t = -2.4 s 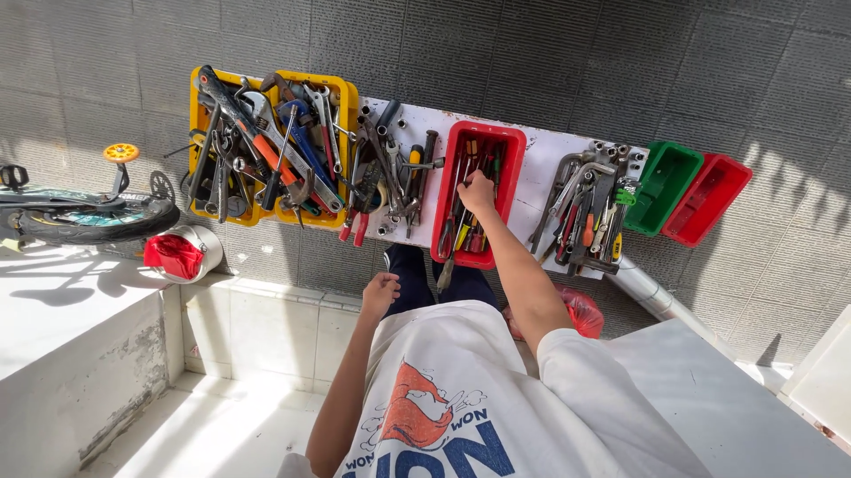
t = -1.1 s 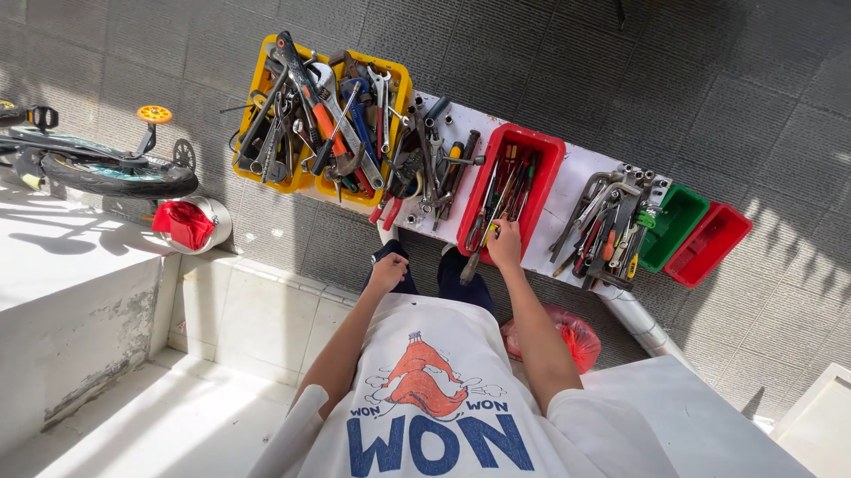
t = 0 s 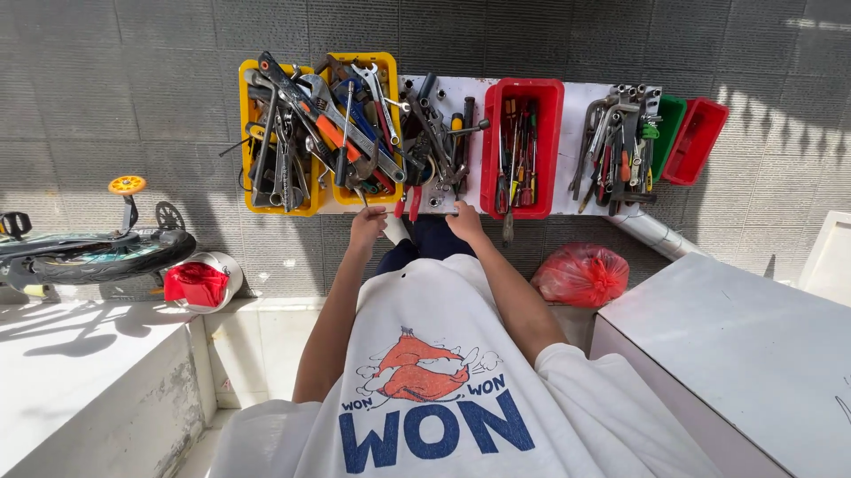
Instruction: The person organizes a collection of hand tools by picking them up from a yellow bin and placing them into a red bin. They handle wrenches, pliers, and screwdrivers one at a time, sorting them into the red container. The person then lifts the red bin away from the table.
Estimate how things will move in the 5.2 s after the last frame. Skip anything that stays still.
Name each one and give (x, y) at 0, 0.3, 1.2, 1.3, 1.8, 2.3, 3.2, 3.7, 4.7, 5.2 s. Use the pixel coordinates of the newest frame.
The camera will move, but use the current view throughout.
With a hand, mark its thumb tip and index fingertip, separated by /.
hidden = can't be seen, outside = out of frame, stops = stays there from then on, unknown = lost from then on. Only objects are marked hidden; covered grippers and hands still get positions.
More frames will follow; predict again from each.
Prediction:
left hand: (383, 220)/(383, 209) (393, 207)/(391, 191) (344, 207)/(342, 188) (329, 202)/(329, 183) (284, 184)/(266, 154) (260, 182)/(253, 160) (238, 197)/(240, 179) (233, 169)/(223, 161) (432, 167)/(434, 156) (483, 183)/(493, 178)
right hand: (448, 216)/(454, 204) (454, 197)/(459, 180) (406, 165)/(407, 155) (399, 167)/(400, 156) (359, 165)/(368, 142) (329, 172)/(345, 147) (327, 166)/(345, 144) (359, 164)/(369, 143) (549, 228)/(560, 222) (512, 222)/(516, 221)

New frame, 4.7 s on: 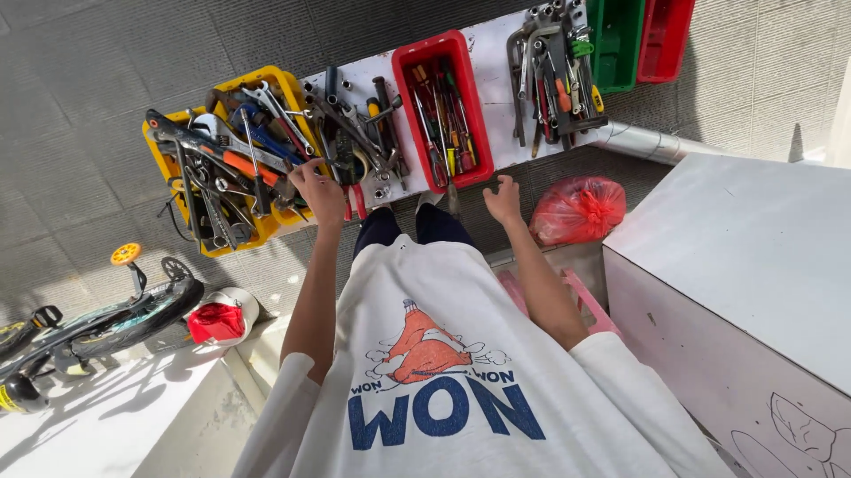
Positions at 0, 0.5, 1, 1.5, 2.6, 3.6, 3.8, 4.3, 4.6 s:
left hand: (322, 175)/(318, 164) (393, 168)/(400, 160) (392, 164)/(398, 159) (478, 147)/(483, 137) (547, 120)/(548, 108) (512, 138)/(515, 133) (519, 139)/(524, 134) (466, 99)/(469, 92) (421, 82)/(421, 68)
right hand: (484, 189)/(497, 177) (447, 193)/(455, 189) (472, 180)/(480, 179) (574, 100)/(585, 83) (586, 103)/(591, 84) (596, 103)/(597, 97) (596, 103)/(597, 97) (598, 85)/(605, 65) (516, 133)/(513, 126)

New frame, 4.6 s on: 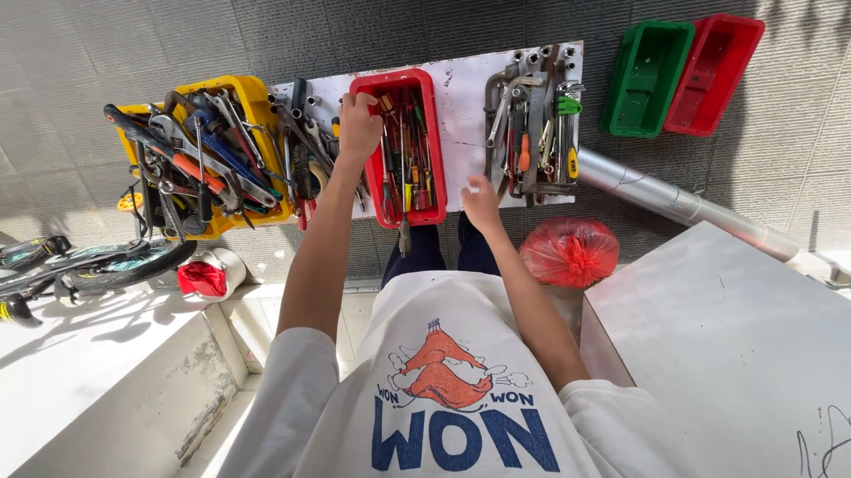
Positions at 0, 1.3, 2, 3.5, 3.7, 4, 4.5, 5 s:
small all-metal claw hammer: (304, 138) (304, 138) (304, 138) (288, 136) (316, 137) (364, 188) (410, 157) (406, 139)
left hand: (372, 117)/(373, 103) (398, 222)/(392, 203) (341, 191)/(334, 196) (287, 180)/(278, 180) (299, 183)/(288, 180) (343, 189)/(337, 169) (349, 176)/(349, 169) (351, 213)/(356, 210)
right hand: (465, 188)/(469, 176) (403, 225)/(419, 227) (409, 222)/(422, 224) (436, 212)/(438, 211) (408, 179)/(405, 165) (375, 194)/(374, 192) (408, 165)/(400, 177) (409, 145)/(400, 158)

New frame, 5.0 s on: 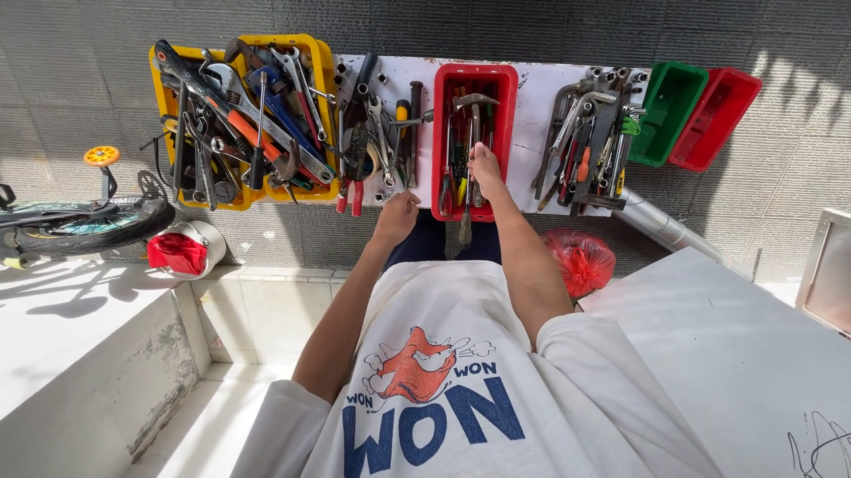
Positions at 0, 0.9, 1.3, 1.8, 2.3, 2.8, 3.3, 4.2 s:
left hand: (414, 206)/(418, 204) (416, 207)/(421, 205) (414, 212)/(419, 210) (421, 210)/(425, 209) (414, 215)/(419, 214) (415, 217)/(420, 214) (473, 240)/(461, 236) (472, 232)/(462, 227)
right hand: (481, 145)/(470, 156) (456, 91)/(467, 84) (454, 93)/(466, 85) (452, 90)/(462, 82) (479, 84)/(485, 86) (473, 158)/(484, 149) (478, 172)/(487, 157) (479, 163)/(487, 154)

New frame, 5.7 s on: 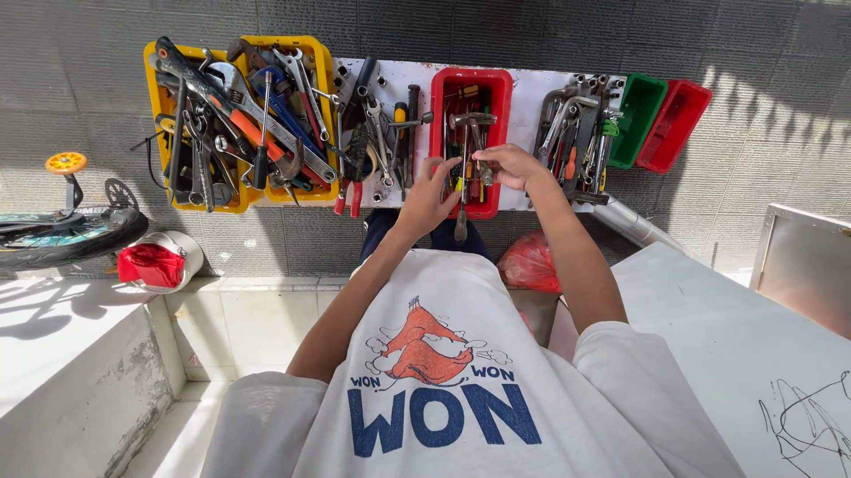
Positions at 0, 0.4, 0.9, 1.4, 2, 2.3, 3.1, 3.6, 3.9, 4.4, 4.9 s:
small all-metal claw hammer: (477, 143) (474, 163) (464, 148) (499, 158) (483, 141) (477, 135) (482, 162) (485, 163) (487, 147) (475, 135) (472, 137)
left hand: (454, 194)/(459, 167) (488, 208)/(497, 196) (422, 224)/(429, 211) (468, 171)/(470, 133) (488, 166)/(478, 169) (480, 160)/(472, 165) (471, 182)/(468, 191) (491, 177)/(497, 176) (475, 226)/(464, 220) (475, 224)/(460, 222) (456, 226)/(448, 228)
right hand: (473, 153)/(474, 160) (477, 176)/(471, 177) (459, 169)/(458, 165) (533, 171)/(526, 160) (529, 147)/(530, 126) (529, 200)/(530, 185) (503, 172)/(492, 149) (485, 178)/(483, 169) (481, 150)/(476, 151) (475, 141)/(467, 144) (475, 168)/(481, 146)

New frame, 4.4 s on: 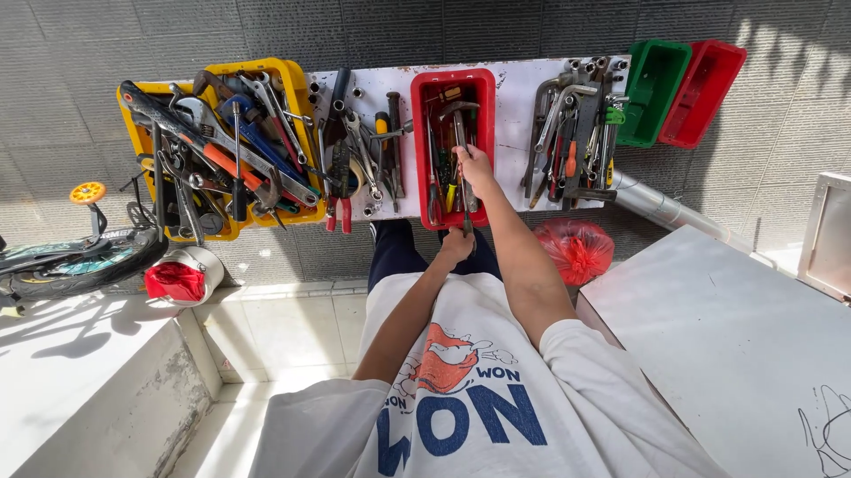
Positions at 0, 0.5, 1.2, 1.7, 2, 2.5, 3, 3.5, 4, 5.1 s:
claw hammer with orange and black handle: (197, 142) (197, 142) (197, 142) (197, 142) (197, 142) (225, 134) (204, 138) (233, 215) (187, 267) (180, 269)
socket driver with black grip: (238, 161) (238, 161) (237, 153) (242, 151) (292, 159) (398, 187) (354, 165) (275, 142) (263, 159) (248, 170)
large silver adjustable wrench: (246, 150) (246, 150) (246, 150) (246, 150) (246, 150) (246, 150) (246, 150) (246, 150) (210, 147) (145, 177)
left hand: (472, 231)/(458, 229) (451, 235)/(445, 236) (264, 202)/(252, 190) (252, 202)/(242, 193) (241, 186)/(236, 173) (196, 116)/(134, 91) (185, 127)/(141, 94) (206, 198)/(192, 189) (133, 253)/(133, 250) (124, 256)/(119, 249)
right hand: (461, 147)/(454, 150) (464, 174)/(470, 150) (425, 194)/(425, 175) (249, 212)/(256, 199) (270, 208)/(270, 205) (370, 214)/(371, 213) (343, 203)/(340, 201) (273, 183)/(269, 177) (255, 190)/(256, 175) (228, 198)/(231, 175)

